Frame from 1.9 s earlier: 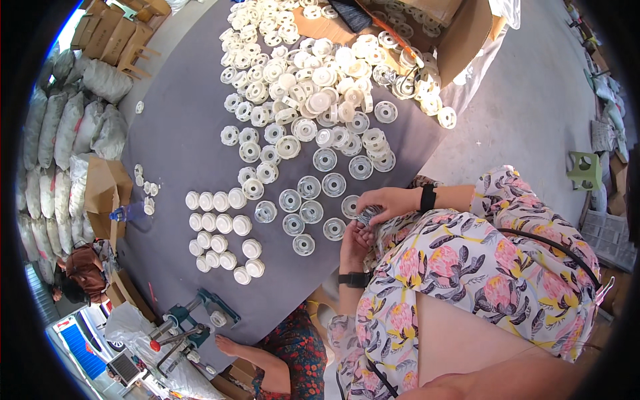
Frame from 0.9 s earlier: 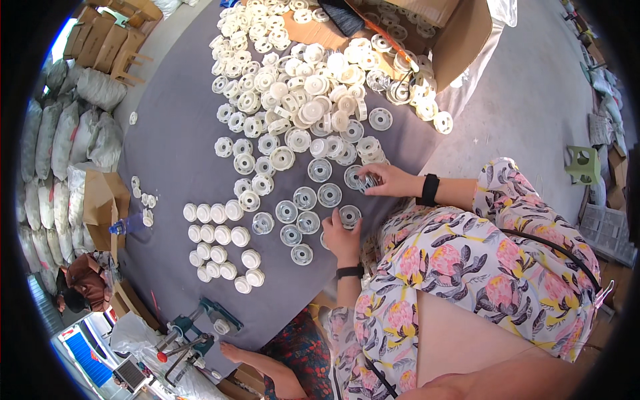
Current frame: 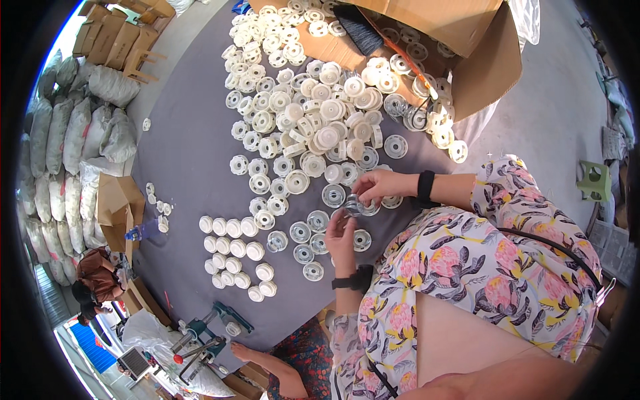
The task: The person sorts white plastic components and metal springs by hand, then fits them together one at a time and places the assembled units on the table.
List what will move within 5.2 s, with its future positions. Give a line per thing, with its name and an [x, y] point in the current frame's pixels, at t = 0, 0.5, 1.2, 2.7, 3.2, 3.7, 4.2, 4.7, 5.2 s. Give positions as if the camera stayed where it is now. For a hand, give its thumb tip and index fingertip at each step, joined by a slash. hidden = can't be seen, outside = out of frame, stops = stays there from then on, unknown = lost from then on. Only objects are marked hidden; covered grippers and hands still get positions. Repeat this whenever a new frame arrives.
small bunch of metal springs: [355, 203] [355, 196] [335, 197] [357, 182] [352, 184] [331, 206] [319, 222] hidden hidden
left hand: [352, 219]/[343, 208] [359, 209]/[347, 195] [305, 207]/[312, 196] [271, 217]/[255, 205] [271, 222]/[252, 222] [298, 235]/[288, 232] [327, 225]/[313, 214] [281, 235]/[268, 234] [302, 224]/[293, 222]
right hand: [361, 199]/[354, 196] [361, 196]/[353, 187] [352, 209]/[333, 199] [359, 194]/[349, 176] [354, 197]/[343, 180] [331, 219]/[326, 202] [323, 220]/[325, 212] [363, 171]/[363, 174] [404, 148]/[404, 127]

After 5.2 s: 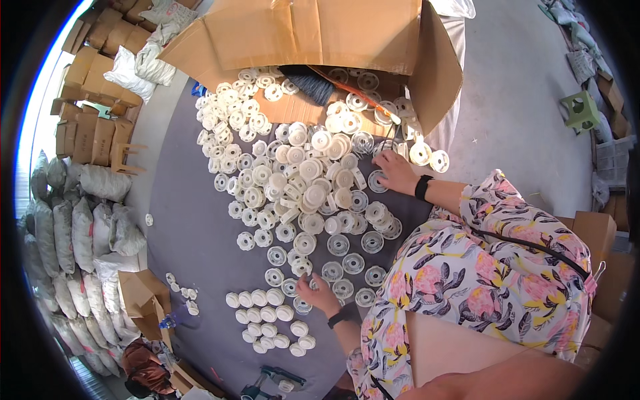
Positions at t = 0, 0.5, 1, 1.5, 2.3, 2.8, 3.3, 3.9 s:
small bunch of metal springs: [363, 143] [364, 161] [348, 237] [324, 199] [335, 220] [337, 217] [340, 221] [347, 238]
white scalloped plastic disc: [245, 241] [245, 241] [245, 241] [245, 241] [246, 246] [243, 265] stops
left hand: [313, 275]/[305, 276] [332, 269]/[326, 267] [351, 246]/[333, 232] [317, 267]/[308, 262] [254, 243]/[244, 254] [254, 275]/[252, 279] [241, 270]/[240, 268] [302, 264]/[279, 254]
right hand: [379, 180]/[373, 161] [368, 169]/[358, 152] [342, 230]/[343, 237] [325, 210]/[326, 190] [342, 230]/[341, 221] [343, 226]/[343, 218] [345, 229]/[346, 222] [339, 229]/[346, 233]

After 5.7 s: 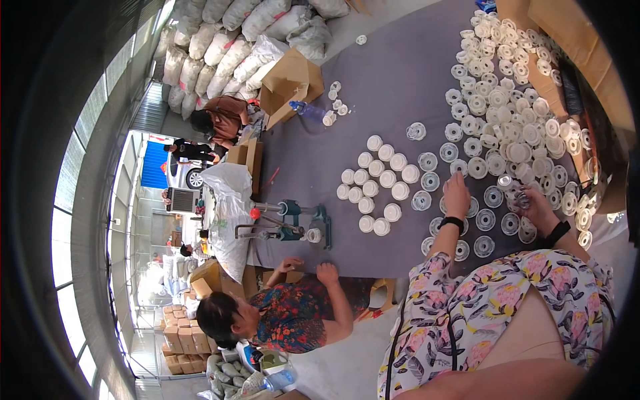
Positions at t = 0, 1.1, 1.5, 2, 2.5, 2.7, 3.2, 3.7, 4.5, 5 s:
small bunch of metal springs: [518, 198] [509, 209] [537, 182] [527, 199] [522, 203] [507, 198] [480, 189] hidden hidden hidden
white round plastic disc: [460, 187] [460, 187] [460, 187] [452, 183] [469, 176] [476, 189] [478, 184] [475, 181] [475, 181] hidden
white round plastic disc: hidden hidden hidden hidden hidden hidden hidden [573, 199] [519, 220] [513, 211]
left hand: [468, 188]/[461, 173] [492, 202]/[497, 206] [460, 195]/[456, 193] [453, 185]/[447, 170] [472, 190]/[461, 172] [475, 202]/[465, 186] [473, 201]/[467, 186] [468, 198]/[466, 186] [428, 288]/[426, 289] [472, 322]/[472, 325]
right hand: [528, 193]/[522, 188] [510, 216]/[510, 201] [533, 195]/[531, 179] [524, 210]/[524, 193] [515, 209]/[517, 199] [503, 205]/[506, 198] [478, 189]/[481, 190] [571, 201]/[573, 194] [519, 225]/[515, 218] [515, 260]/[514, 260]

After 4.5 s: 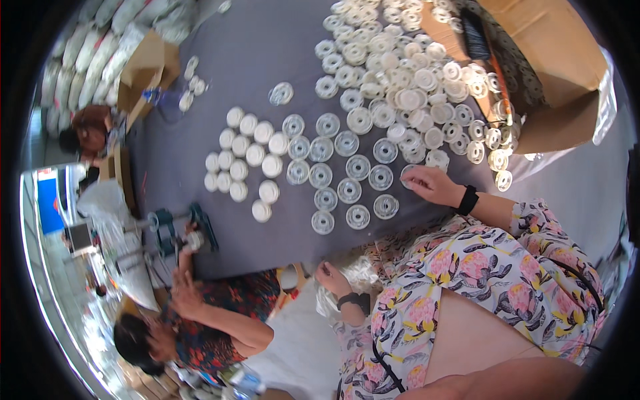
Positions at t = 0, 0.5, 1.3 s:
white round plastic disc: [411, 177] [401, 168] hidden
left hand: [327, 264]/[325, 264] [388, 276]/[390, 278] [505, 183]/[503, 173]
right hand: [412, 186]/[406, 179] [415, 220]/[414, 218] [546, 159]/[543, 155]

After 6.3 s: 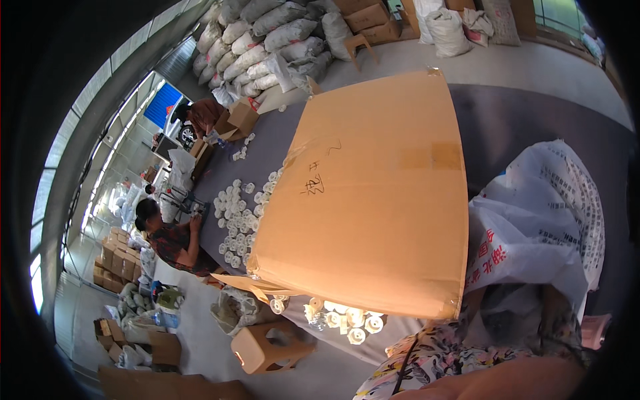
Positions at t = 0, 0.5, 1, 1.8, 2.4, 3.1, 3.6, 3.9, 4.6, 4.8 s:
large tangle of metal springs: hidden hidden [522, 287] [517, 345] [470, 380] [263, 337] [244, 278] [283, 242] [306, 234] [305, 239]

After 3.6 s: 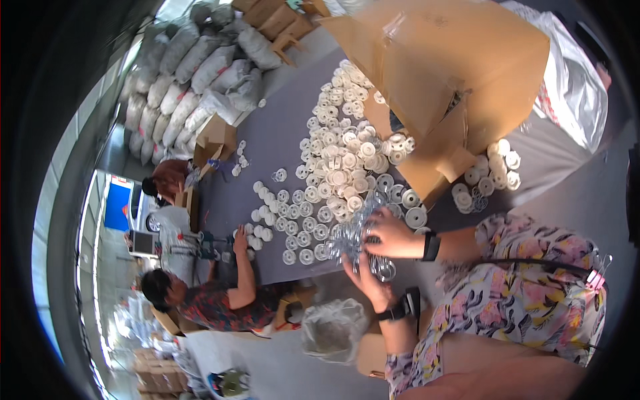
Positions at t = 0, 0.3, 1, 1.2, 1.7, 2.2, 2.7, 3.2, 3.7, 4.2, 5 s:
large tangle of metal springs: [360, 235] [373, 169] [385, 153] [388, 158] stops
a few metal springs: hidden hidden hidden [361, 209] [325, 229] [346, 206] [313, 182] [319, 189] [317, 185] hidden hidden
white scalloped plastic disc: hidden hidden [301, 145] [301, 145] [301, 145] [301, 145] [301, 145] [301, 145] [301, 145] [304, 150] [295, 159]
left hand: [362, 256]/[346, 250] [356, 178]/[351, 170] [351, 160]/[356, 161] [357, 198]/[361, 196] [329, 231]/[326, 220] [303, 175]/[298, 170] [315, 190]/[312, 175] [304, 184]/[298, 170] [309, 166]/[309, 153] [309, 157]/[304, 145] [304, 167]/[303, 161]
right hand: [368, 248]/[366, 238] [363, 180]/[366, 173] [369, 165]/[370, 165] [362, 196]/[360, 202] [324, 216]/[328, 221] [342, 202]/[345, 203] [313, 180]/[315, 179] [316, 186]/[318, 184] [315, 180]/[317, 182] [320, 178]/[318, 169] [321, 159]/[324, 159]

